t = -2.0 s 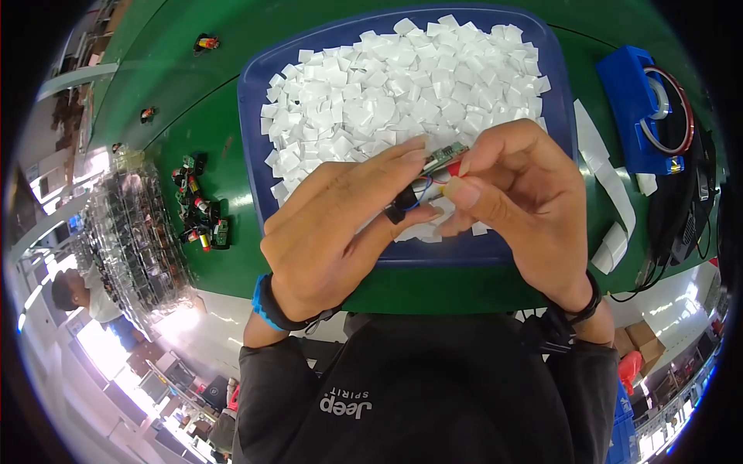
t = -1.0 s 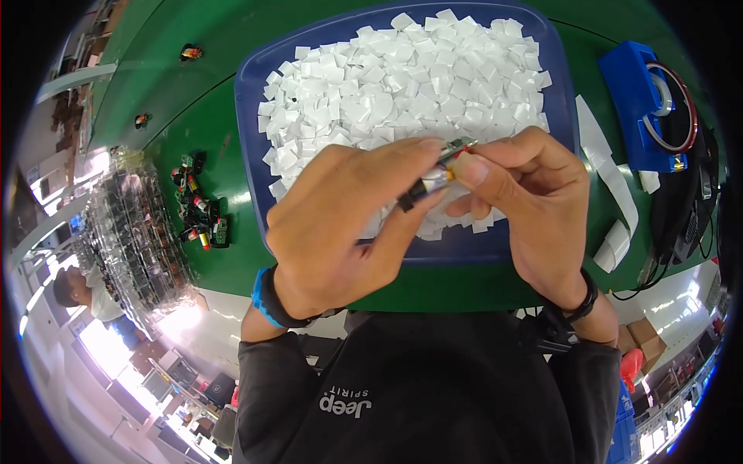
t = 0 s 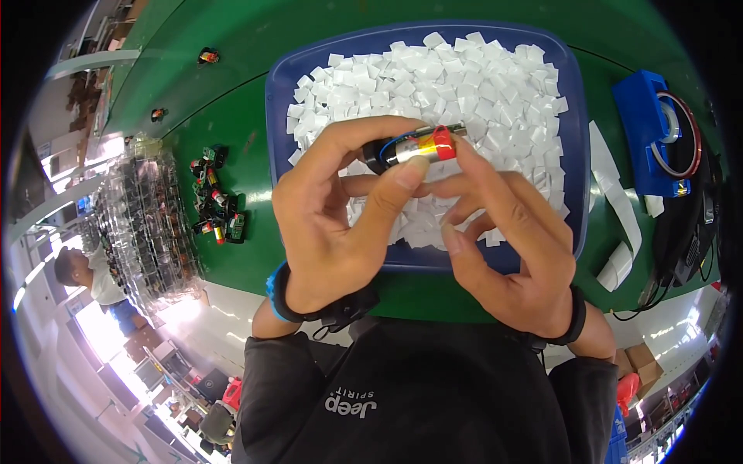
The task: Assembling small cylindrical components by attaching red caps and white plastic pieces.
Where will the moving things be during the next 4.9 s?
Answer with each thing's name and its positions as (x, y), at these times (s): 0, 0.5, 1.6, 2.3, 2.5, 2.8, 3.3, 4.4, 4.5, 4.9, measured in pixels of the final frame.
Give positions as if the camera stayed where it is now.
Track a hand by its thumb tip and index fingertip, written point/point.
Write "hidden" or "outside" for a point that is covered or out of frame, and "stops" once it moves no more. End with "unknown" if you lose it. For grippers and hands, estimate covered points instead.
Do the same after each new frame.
red-capped battery and circuit board assembly: (413, 148) (450, 207) (364, 1) outside stops
red-capped battery and circuit board assembly: hidden hidden outside (446, 67) (453, 147) (446, 161) (455, 198) (440, 215) (442, 204) (451, 193)
left hand: (417, 168)/(411, 124) (434, 210)/(449, 185) outside (432, 78)/(446, 41) (404, 161)/(418, 154) (400, 188)/(410, 196) (412, 208)/(426, 205) (423, 155)/(441, 184) (424, 146)/(450, 178) (443, 215)/(462, 180)
right hand: (464, 233)/(456, 147) (473, 227)/(479, 193) (486, 192)/(486, 148) (511, 166)/(525, 131) (488, 184)/(496, 169) (471, 199)/(478, 186) (481, 179)/(465, 152) (477, 224)/(478, 199) (473, 222)/(480, 203) (484, 208)/(493, 193)

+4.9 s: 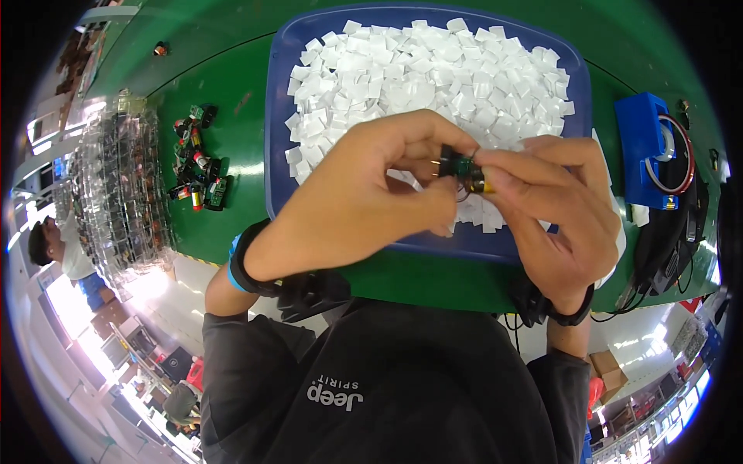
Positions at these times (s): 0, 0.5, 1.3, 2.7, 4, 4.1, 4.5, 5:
red-capped battery and circuit board assembly: (462, 172) (482, 165) (462, 180) (451, 145) (235, 27) (225, 24) stops
red-capped battery and circuit board assembly: (203, 115) (203, 115) (203, 115) (203, 115) hidden hidden (182, 117) (433, 174)
left hand: (452, 192)/(471, 162) (452, 186)/(466, 141) (426, 179)/(457, 161) (435, 176)/(446, 122) outside (227, 8)/(220, 15) (212, 116)/(190, 107) (378, 114)/(442, 197)
right hand: (491, 191)/(508, 176) (501, 191)/(522, 164) (485, 192)/(500, 186) (519, 203)/(547, 171) (478, 197)/(481, 157) (480, 198)/(483, 158) (475, 203)/(476, 167) (450, 210)/(471, 157)

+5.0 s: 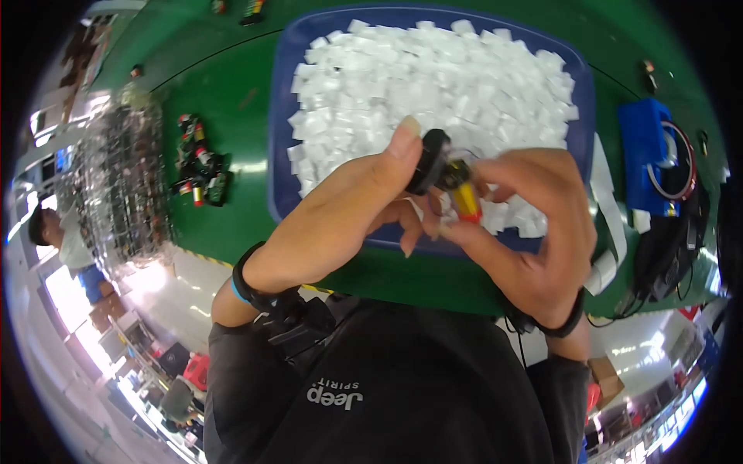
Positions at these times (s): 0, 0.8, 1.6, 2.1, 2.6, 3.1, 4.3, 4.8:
red-capped battery and circuit board assembly: (447, 176) (481, 170) (486, 158) (492, 173) (488, 183) (490, 180) (495, 193) (506, 172)
left hand: (397, 114)/(453, 200) (428, 182)/(458, 128) (442, 161)/(456, 138) (459, 173)/(477, 149) (461, 168)/(478, 155) (449, 165)/(465, 160) (476, 218)/(473, 194) (483, 228)/(508, 185)
right hand: (461, 213)/(485, 161) (521, 164)/(487, 150) (490, 191)/(485, 137) (482, 196)/(493, 153) (475, 198)/(493, 171) (490, 196)/(507, 166) (482, 216)/(512, 182) (497, 205)/(524, 169)

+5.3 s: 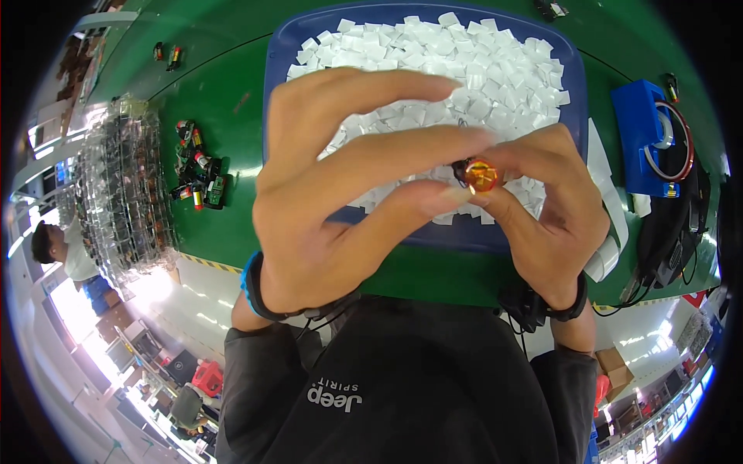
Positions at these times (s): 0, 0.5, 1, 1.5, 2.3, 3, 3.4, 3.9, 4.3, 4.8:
red-capped battery and circuit board assembly: (478, 175) (472, 196) (466, 142) (651, 125) (656, 150) (654, 154) (651, 156) (648, 159) (557, 185) (529, 207)
small piece of amber tape: hidden hidden hidden (664, 188) (664, 197) (663, 204) (657, 211) (644, 223) (627, 237) (558, 211)
left hand: (447, 216)/(450, 136) (446, 210)/(475, 159) (478, 144)/(453, 101) (670, 155)/(649, 143) (675, 189)/(657, 166) (674, 197)/(649, 162) (669, 196)/(655, 166) (653, 197)/(644, 169) (556, 196)/(600, 145) (451, 174)/(575, 127)
right hand: (470, 195)/(491, 155) (469, 203)/(484, 164) (493, 221)/(532, 160) (680, 200)/(670, 186) (668, 183)/(659, 181) (664, 218)/(657, 210) (656, 206)/(650, 203) (676, 226)/(675, 215) (624, 241)/(644, 171) (573, 213)/(577, 139)

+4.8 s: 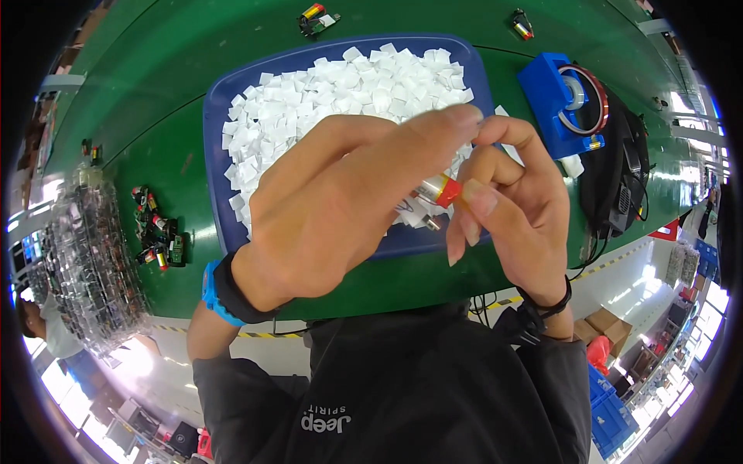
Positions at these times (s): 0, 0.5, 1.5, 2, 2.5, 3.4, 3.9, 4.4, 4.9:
red-capped battery and circuit board assembly: (432, 197) (441, 191) (390, 181) (389, 169) (371, 155) (369, 152) (374, 168) (374, 178) (368, 207)
left hand: (362, 189)/(445, 117) (390, 172)/(442, 146) (384, 216)/(393, 122) (345, 184)/(339, 110) (345, 177)/(360, 156) (341, 181)/(353, 155) (357, 212)/(359, 172) (358, 225)/(354, 168) (360, 245)/(362, 197)
right hand: (474, 189)/(469, 126) (466, 188)/(470, 130) (439, 227)/(439, 169) (411, 189)/(408, 150) (414, 187)/(402, 166) (408, 168)/(404, 156) (409, 186)/(409, 175) (427, 171)/(431, 127) (407, 200)/(388, 173)

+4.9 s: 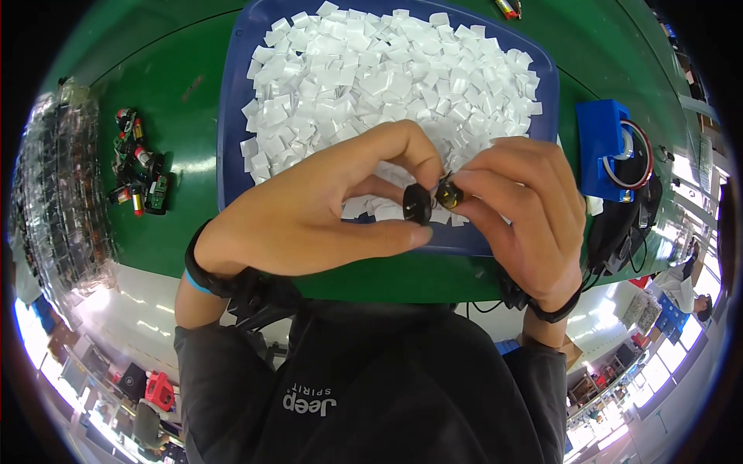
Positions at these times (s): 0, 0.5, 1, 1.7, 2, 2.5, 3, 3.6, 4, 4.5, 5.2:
red-capped battery and circuit board assembly: (434, 200) (455, 174) (459, 199) (456, 223) (463, 232) (472, 207) (466, 204) (445, 180) (445, 171) (436, 168) (440, 182)
left hand: (415, 240)/(435, 188) (412, 187)/(445, 145) (433, 172)/(459, 154) (427, 216)/(466, 173) (426, 221)/(473, 181) (427, 222)/(464, 179) (442, 238)/(470, 186) (438, 210)/(434, 127) (424, 203)/(452, 128) (419, 201)/(441, 127) (410, 198)/(449, 143)
right hand: (469, 201)/(476, 172) (463, 213)/(474, 188) (461, 217)/(481, 203) (456, 243)/(486, 248) (458, 245)/(488, 251) (475, 229)/(509, 240) (483, 211)/(511, 225) (457, 233)/(496, 189) (459, 210)/(509, 155) (452, 207)/(478, 161) (454, 214)/(471, 180)

